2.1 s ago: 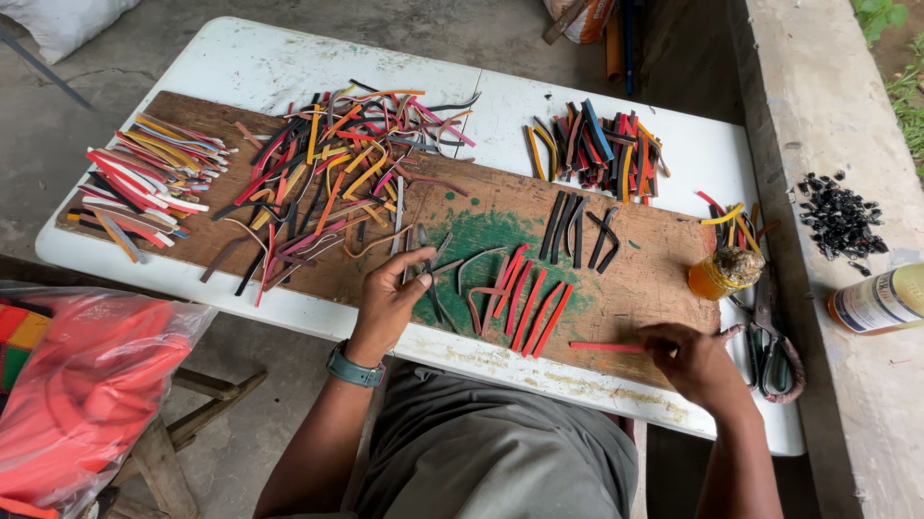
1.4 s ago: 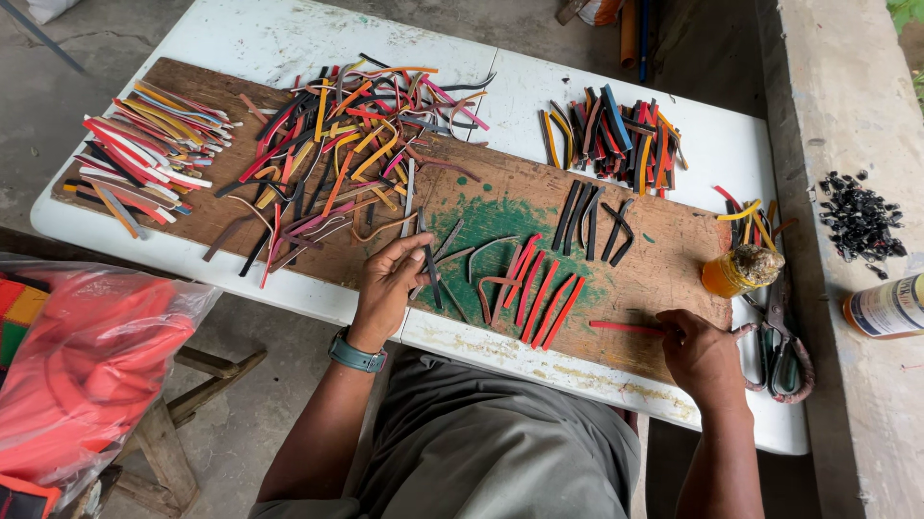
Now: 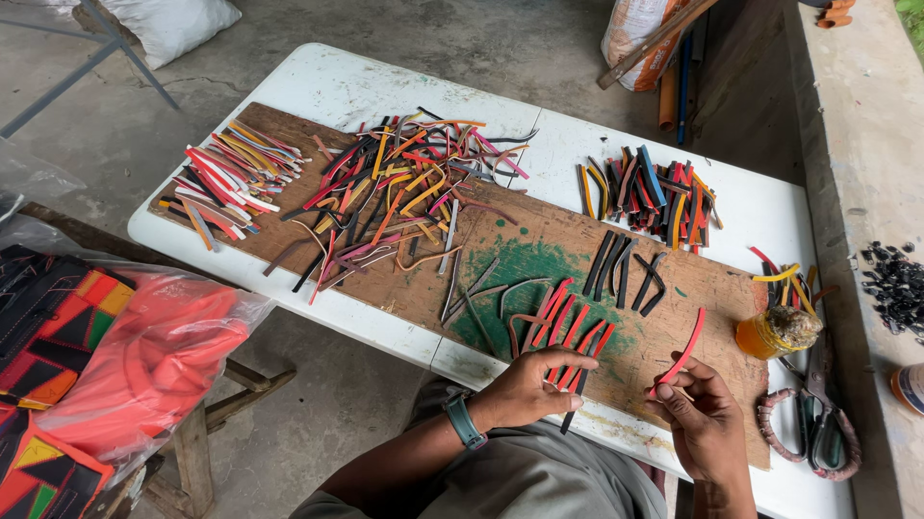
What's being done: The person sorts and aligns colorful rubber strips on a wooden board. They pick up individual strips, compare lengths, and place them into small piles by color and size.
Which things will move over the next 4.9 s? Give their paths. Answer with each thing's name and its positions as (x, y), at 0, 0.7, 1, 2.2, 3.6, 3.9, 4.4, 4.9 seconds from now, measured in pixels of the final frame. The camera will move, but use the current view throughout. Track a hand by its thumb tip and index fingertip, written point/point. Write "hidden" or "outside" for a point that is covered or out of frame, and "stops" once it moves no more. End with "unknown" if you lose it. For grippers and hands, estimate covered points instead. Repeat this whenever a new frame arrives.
red rubber strip: (684, 356) (651, 354) (649, 357) (641, 360) (638, 354) stops
black rubber strip: (576, 395) (637, 351) (640, 352) (637, 352) (628, 352) stops
left hand: (578, 403)/(596, 364) (621, 372)/(656, 330) (624, 376)/(660, 332) (627, 378)/(658, 320) (625, 367)/(635, 321) (625, 367)/(637, 321) (625, 360)/(632, 312) (627, 363)/(643, 316)
right hand: (670, 391)/(675, 362) (637, 395)/(653, 349) (636, 396)/(652, 351) (633, 397)/(653, 351) (635, 384)/(669, 349) (639, 383)/(671, 352) (641, 376)/(673, 360) (635, 379)/(666, 362)

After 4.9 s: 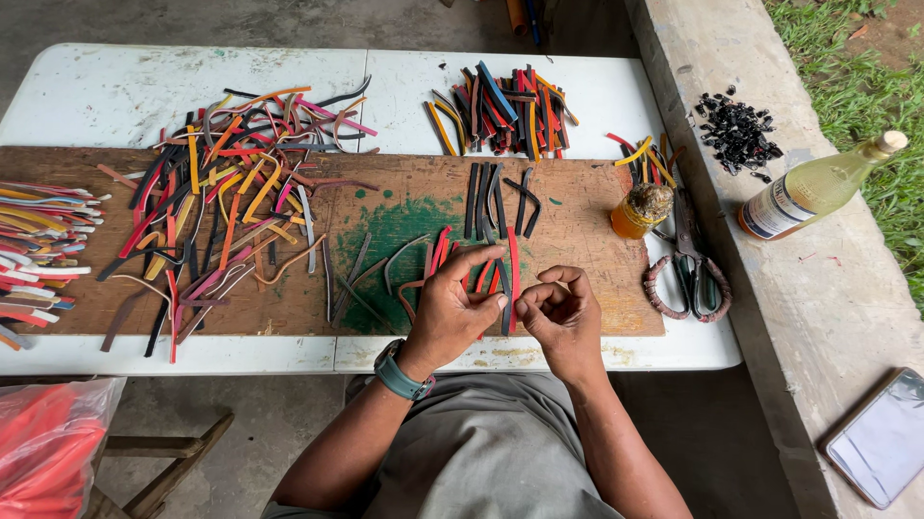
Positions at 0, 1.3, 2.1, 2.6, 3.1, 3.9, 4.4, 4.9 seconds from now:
red rubber strip: (515, 278) (526, 296) (521, 302) (517, 315) (516, 320) (530, 340) stops
black rubber strip: (507, 285) (519, 296) (514, 302) (509, 315) (509, 320) (523, 339) stops
left hand: (503, 296)/(503, 245) (510, 304)/(525, 262) (508, 297)/(519, 263) (507, 290)/(516, 270) (509, 292)/(518, 273) (511, 285)/(499, 263) (515, 286)/(500, 266) (519, 294)/(510, 265)
right hand: (521, 305)/(543, 278) (531, 296)/(553, 256) (525, 299)/(544, 259) (525, 295)/(546, 261) (522, 297)/(539, 261) (529, 293)/(547, 267) (531, 293)/(549, 268) (528, 299)/(540, 272)

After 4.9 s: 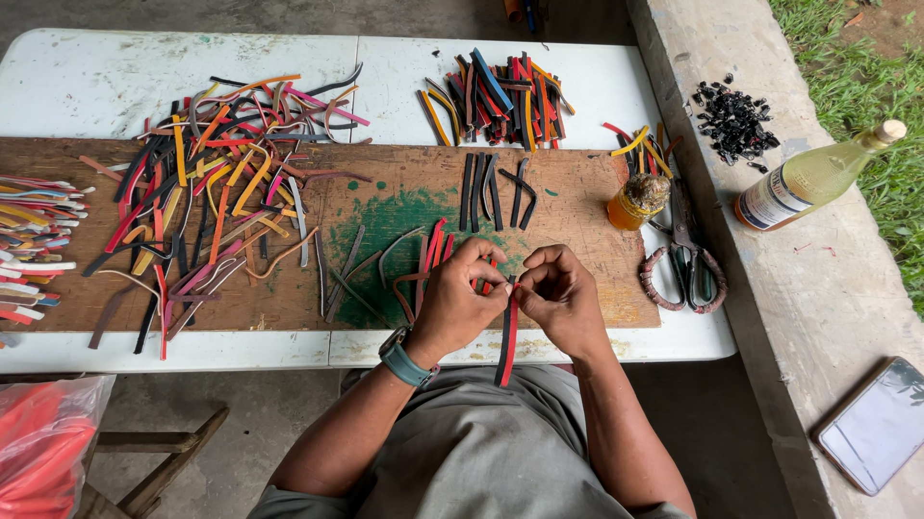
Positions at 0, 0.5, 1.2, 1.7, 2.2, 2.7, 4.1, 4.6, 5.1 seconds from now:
red rubber strip: (513, 334) (556, 286) (560, 280) (568, 283) (563, 286) (556, 282) (573, 274) (564, 269) hidden
black rubber strip: (505, 333) (549, 285) (553, 279) (560, 282) (555, 283) (550, 280) (566, 270) (562, 266) hidden
left hand: (507, 287)/(499, 257) (557, 277)/(554, 251) (544, 349)/(533, 345) (556, 367)/(543, 351) (551, 371)/(544, 345) (548, 333)/(557, 307) (552, 252)/(574, 249) (568, 275)/(565, 249) (471, 92)/(467, 77)
right hand: (517, 292)/(529, 264) (567, 247)/(577, 230) (555, 295)/(556, 262) (563, 296)/(567, 261) (556, 299)/(561, 267) (579, 278)/(591, 238) (555, 316)/(563, 278) (584, 323)/(584, 310) (581, 327)/(582, 314)

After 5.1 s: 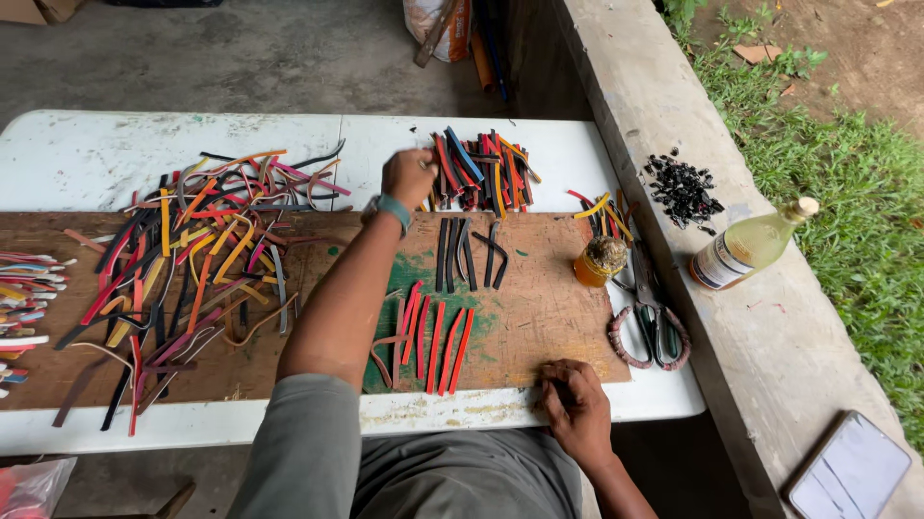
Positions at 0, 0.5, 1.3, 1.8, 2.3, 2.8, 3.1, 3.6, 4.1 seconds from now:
black rubber strip: (442, 255) (439, 257) (354, 350) (374, 356) (445, 353) (469, 348) stops
red rubber strip: (462, 350) (462, 350) (462, 350) (439, 391) (505, 348) (500, 341) (481, 349) stops
left hand: (437, 164)/(434, 151) (441, 224)/(440, 218) (350, 290)/(351, 277) (384, 342)/(385, 314) (454, 347)/(456, 328) (467, 360)/(480, 323) (464, 367)/(484, 319) (465, 366)/(483, 313) (464, 363)/(479, 312)
right hand: (549, 385)/(549, 372) (547, 386)/(547, 370) (505, 369)/(495, 359) (474, 372)/(470, 369) (517, 349)/(512, 345) (493, 360)/(489, 334) (484, 372)/(484, 326) (484, 373)/(485, 323) (483, 377)/(489, 319)

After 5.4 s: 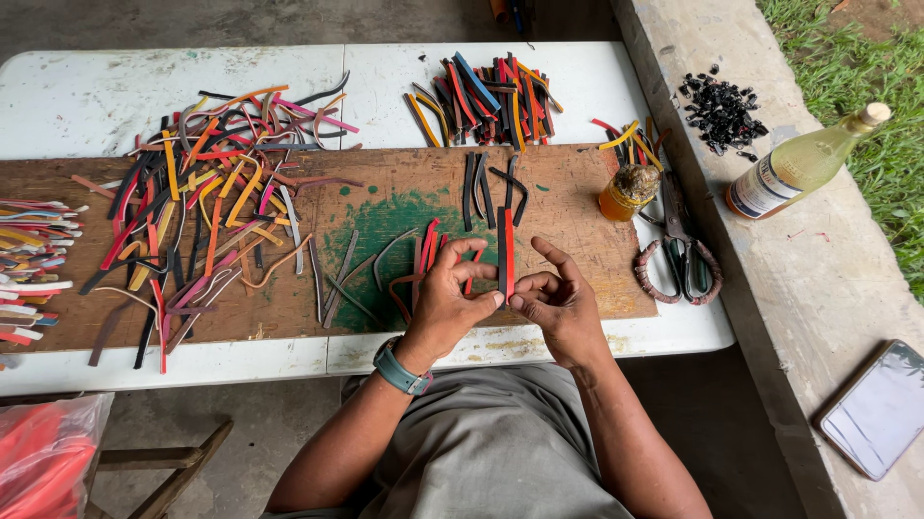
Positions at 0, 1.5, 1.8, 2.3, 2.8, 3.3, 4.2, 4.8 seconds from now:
black rubber strip: (501, 257) (501, 265) (496, 294) (497, 299) (494, 315) (495, 318) (499, 315) (412, 96)
red rubber strip: (510, 257) (509, 270) (503, 293) (505, 299) (501, 314) (503, 319) (506, 314) (416, 97)
left hand: (500, 297)/(483, 243) (499, 287)/(497, 265) (494, 288)/(493, 268) (497, 286)/(493, 265) (491, 283)/(492, 257) (497, 275)/(499, 271) (515, 304)/(511, 273) (418, 129)/(403, 117)
right hand: (515, 303)/(536, 242) (513, 286)/(513, 287) (507, 302)/(510, 300) (511, 292)/(514, 291) (507, 291)/(508, 280) (518, 276)/(512, 275) (533, 268)/(529, 255) (548, 238)/(552, 228)

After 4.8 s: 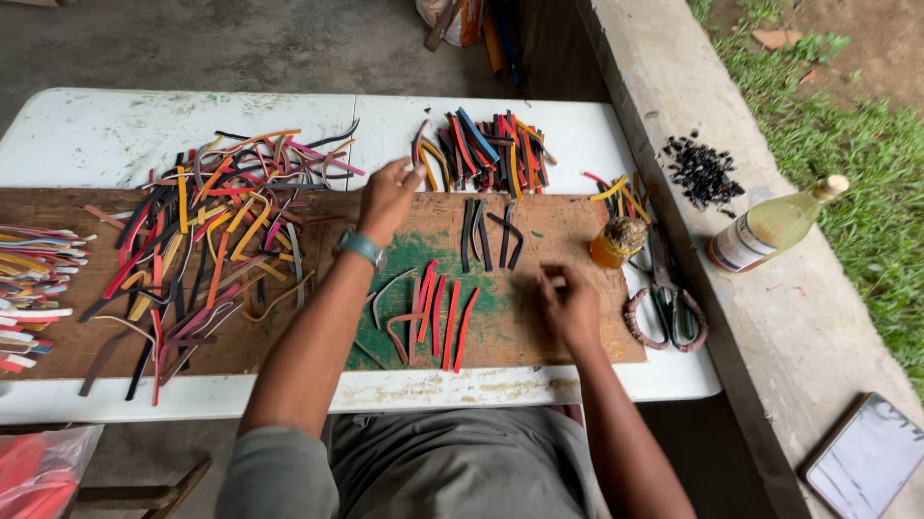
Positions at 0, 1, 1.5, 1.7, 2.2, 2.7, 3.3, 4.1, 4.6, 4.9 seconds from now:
black rubber strip: (417, 143) (390, 141) stops
red rubber strip: (420, 144) (394, 141) stops
bent black rubber strip: (520, 236) (451, 272) (348, 291) (298, 328) (325, 344) (334, 343) (331, 343) (401, 379) (376, 394) (409, 373)
reddish-brown rubber strip: (388, 321) (388, 321) (388, 321) (388, 321) (388, 321) (388, 321) (403, 325) (431, 343) (431, 362) (446, 376)
left hand: (420, 172)/(406, 159) (464, 278)/(469, 278) (360, 292)/(349, 278) (317, 329)/(310, 325) (340, 347)/(338, 324) (352, 348)/(348, 325) (356, 353)/(350, 323) (408, 361)/(411, 338) (404, 355)/(396, 349) (430, 363)/(425, 357)
right hand: (542, 278)/(545, 268) (476, 298)/(469, 293) (486, 317)/(482, 317) (500, 315)/(498, 312) (468, 317)/(469, 309) (473, 309)/(470, 297) (397, 312)/(395, 304) (433, 350)/(438, 342) (439, 395)/(431, 384) (457, 430)/(441, 404)

